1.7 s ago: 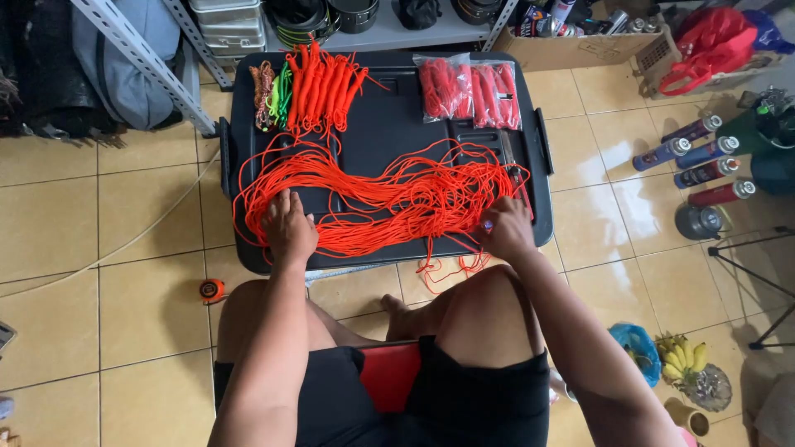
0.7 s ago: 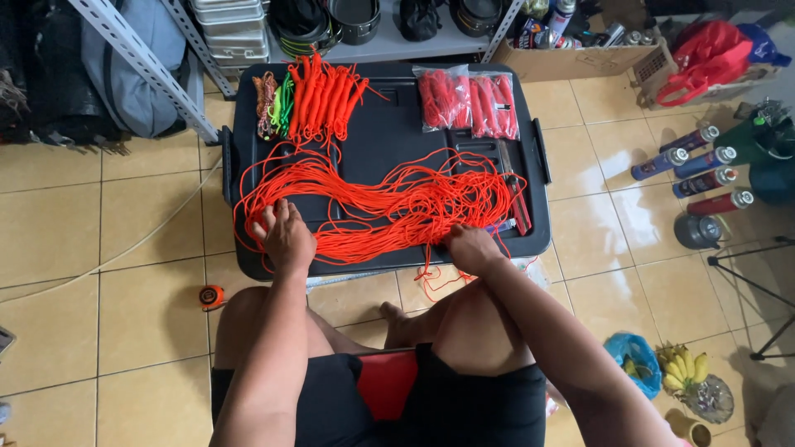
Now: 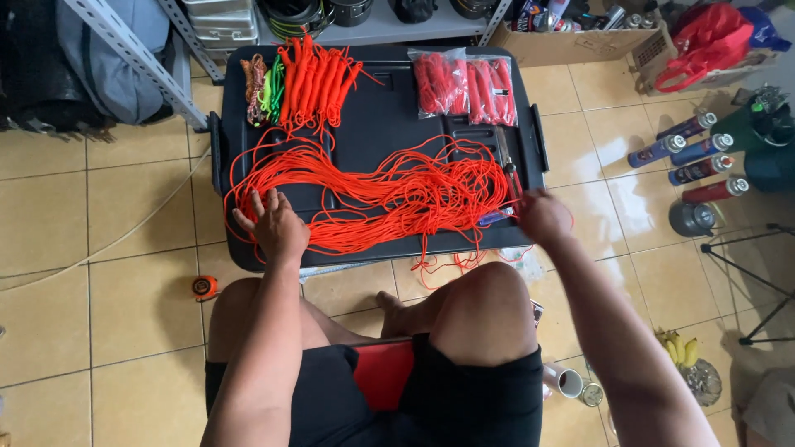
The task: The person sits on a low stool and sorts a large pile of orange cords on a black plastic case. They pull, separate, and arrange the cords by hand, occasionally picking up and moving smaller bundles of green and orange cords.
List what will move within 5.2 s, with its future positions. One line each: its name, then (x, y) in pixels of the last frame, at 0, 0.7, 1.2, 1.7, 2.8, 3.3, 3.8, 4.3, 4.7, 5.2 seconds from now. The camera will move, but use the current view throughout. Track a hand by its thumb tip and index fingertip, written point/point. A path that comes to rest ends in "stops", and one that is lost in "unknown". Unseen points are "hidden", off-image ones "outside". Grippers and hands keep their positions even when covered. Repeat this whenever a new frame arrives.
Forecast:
right hand: (528, 215)/(523, 211) (566, 210)/(568, 207) (464, 226)/(464, 221) (610, 213)/(613, 210) (490, 220)/(487, 212) (566, 202)/(569, 202) (459, 222)/(457, 220) (548, 203)/(548, 200) (497, 216)/(495, 207) (473, 224)/(471, 212)

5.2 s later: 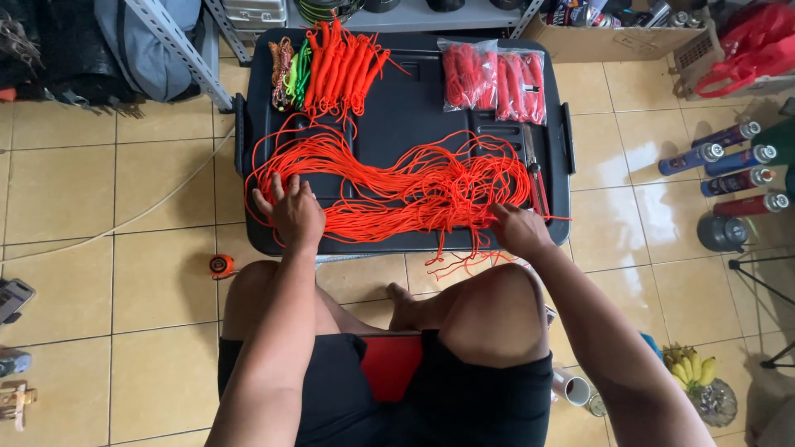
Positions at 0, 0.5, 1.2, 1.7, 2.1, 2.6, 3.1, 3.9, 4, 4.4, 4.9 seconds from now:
right hand: (493, 224)/(491, 212) (558, 199)/(561, 196) (479, 218)/(479, 215) (631, 223)/(626, 221) (497, 219)/(496, 201) (593, 215)/(599, 219) (531, 211)/(536, 187) (657, 221)/(657, 222) (632, 195)/(633, 200) (478, 223)/(480, 218) (470, 233)/(468, 220)

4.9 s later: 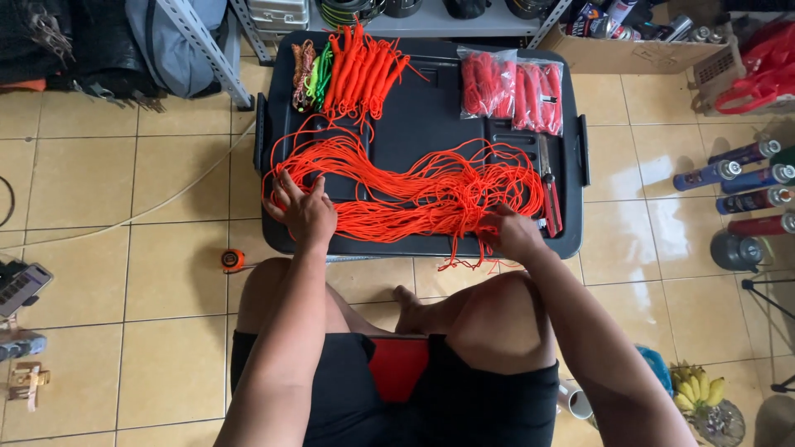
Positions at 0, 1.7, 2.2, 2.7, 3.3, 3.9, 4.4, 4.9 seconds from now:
large pile of loose orange cord: (415, 189) (416, 189) (416, 189) (414, 186) (408, 177) (431, 168) (435, 189) (432, 185)
left hand: (323, 199)/(323, 182) (322, 199)/(322, 182) (366, 220)/(348, 195) (372, 246)/(369, 214) (362, 237)/(370, 225) (416, 234)/(403, 179) (426, 279)/(430, 265) (392, 267)/(396, 264)
right hand: (481, 238)/(479, 225) (736, 262)/(737, 256) unknown

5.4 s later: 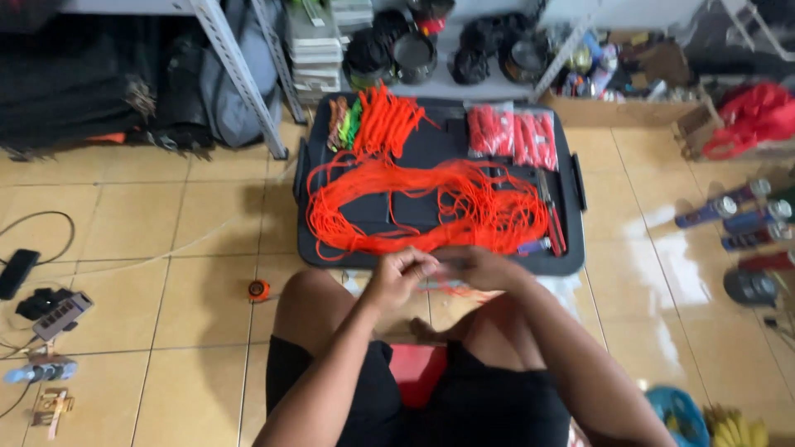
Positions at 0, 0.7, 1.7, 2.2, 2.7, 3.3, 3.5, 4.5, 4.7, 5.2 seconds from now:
left hand: (432, 264)/(435, 260) (404, 278)/(407, 273) (395, 259)/(386, 235) (390, 260)/(387, 241) (391, 258)/(387, 241) (365, 219)/(358, 208) (360, 224)/(346, 198) (355, 225)/(346, 198) (353, 225)/(346, 198) (382, 227)/(380, 220)
right hand: (447, 269)/(441, 255) (568, 273)/(575, 271) (524, 237)/(528, 238) (541, 238)/(547, 234) (523, 237)/(523, 240) (516, 228)/(520, 225) (534, 221)/(539, 221) (636, 257)/(628, 259) (634, 268)/(626, 267) (578, 246)/(581, 248)

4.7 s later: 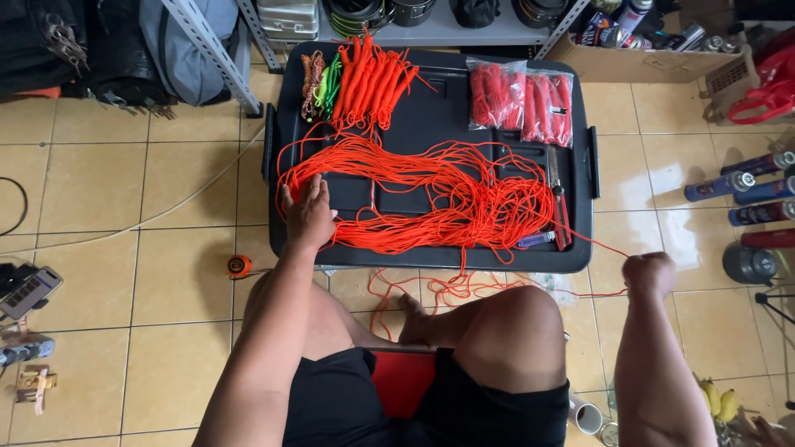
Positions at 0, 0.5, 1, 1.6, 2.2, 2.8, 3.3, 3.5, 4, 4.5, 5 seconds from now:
left hand: (332, 213)/(323, 182) (364, 218)/(362, 210) (350, 193)/(349, 189) (339, 226)/(345, 211) (326, 233)/(326, 228) (389, 260)/(389, 266) (387, 217)/(384, 201) (410, 256)/(389, 230) (354, 224)/(338, 196) (298, 228)/(285, 204) (333, 247)/(333, 247)
right hand: (642, 269)/(633, 265) (583, 239)/(585, 240) (543, 236)/(548, 229) (383, 245)/(378, 249) (446, 212)/(444, 207) (397, 256)/(394, 245) (401, 234)/(395, 227) (424, 225)/(419, 214) (400, 241)/(404, 240) (427, 222)/(418, 223) (453, 216)/(451, 211)

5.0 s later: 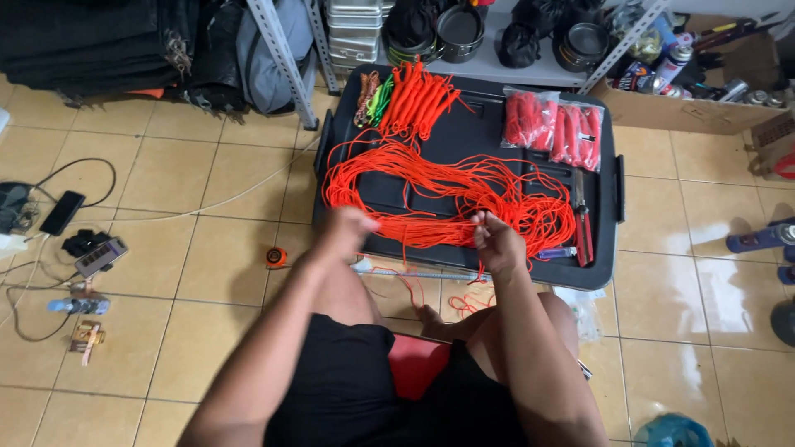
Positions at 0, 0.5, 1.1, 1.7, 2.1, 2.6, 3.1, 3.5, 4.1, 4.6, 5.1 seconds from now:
left hand: (371, 227)/(371, 228) (433, 228)/(433, 235) (413, 218)/(407, 238) (363, 226)/(363, 228) (425, 224)/(426, 223) (291, 215)/(296, 204) (426, 216)/(427, 210) (194, 192)/(192, 180) (147, 202)/(144, 171) (423, 221)/(426, 210) (338, 232)/(342, 234)
right hand: (481, 218)/(480, 213) (395, 284)/(392, 277) (398, 278)/(387, 271) (476, 230)/(470, 228) (392, 311)/(384, 312) (478, 215)/(477, 208) (389, 312)/(376, 303) (427, 275)/(419, 263) (468, 205)/(456, 214) (385, 268)/(380, 275) (472, 205)/(465, 199)

